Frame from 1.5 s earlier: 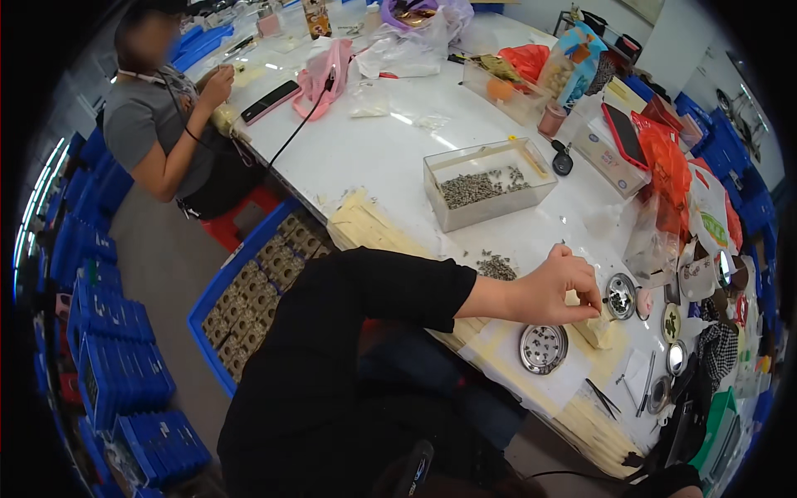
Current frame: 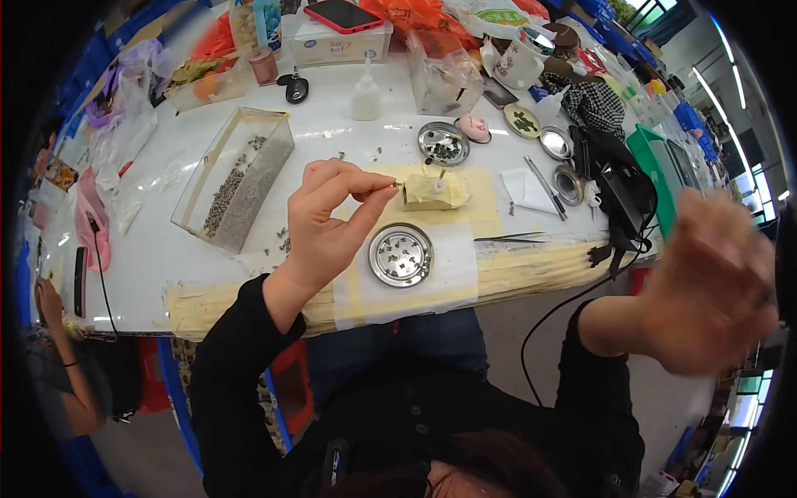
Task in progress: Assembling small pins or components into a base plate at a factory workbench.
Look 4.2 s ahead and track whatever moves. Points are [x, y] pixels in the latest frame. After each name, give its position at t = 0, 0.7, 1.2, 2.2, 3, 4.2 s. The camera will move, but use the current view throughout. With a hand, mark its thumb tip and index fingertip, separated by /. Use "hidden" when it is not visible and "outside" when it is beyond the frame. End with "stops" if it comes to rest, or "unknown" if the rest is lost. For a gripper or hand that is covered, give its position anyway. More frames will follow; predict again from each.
small metal jewelry component: [398, 184] [386, 198] [392, 209] stops
left hand: [383, 194]/[382, 185] [372, 208]/[375, 195] [382, 217]/[382, 207] [387, 221]/[387, 210] [382, 218]/[384, 209] [384, 224]/[387, 211]
right hand: [764, 337]/[761, 271] [390, 205]/[395, 200] [397, 212]/[392, 209] stops

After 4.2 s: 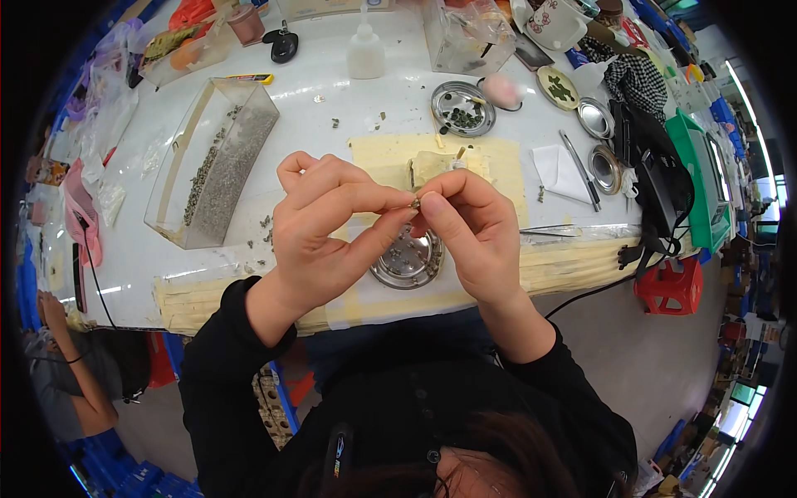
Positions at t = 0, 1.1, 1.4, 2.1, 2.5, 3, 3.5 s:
right hand: [424, 201]/[416, 200] [424, 201]/[413, 202] [429, 199]/[418, 201] [424, 202]/[413, 204] [431, 198]/[420, 200] [421, 203]/[413, 203] [488, 152]/[494, 139]

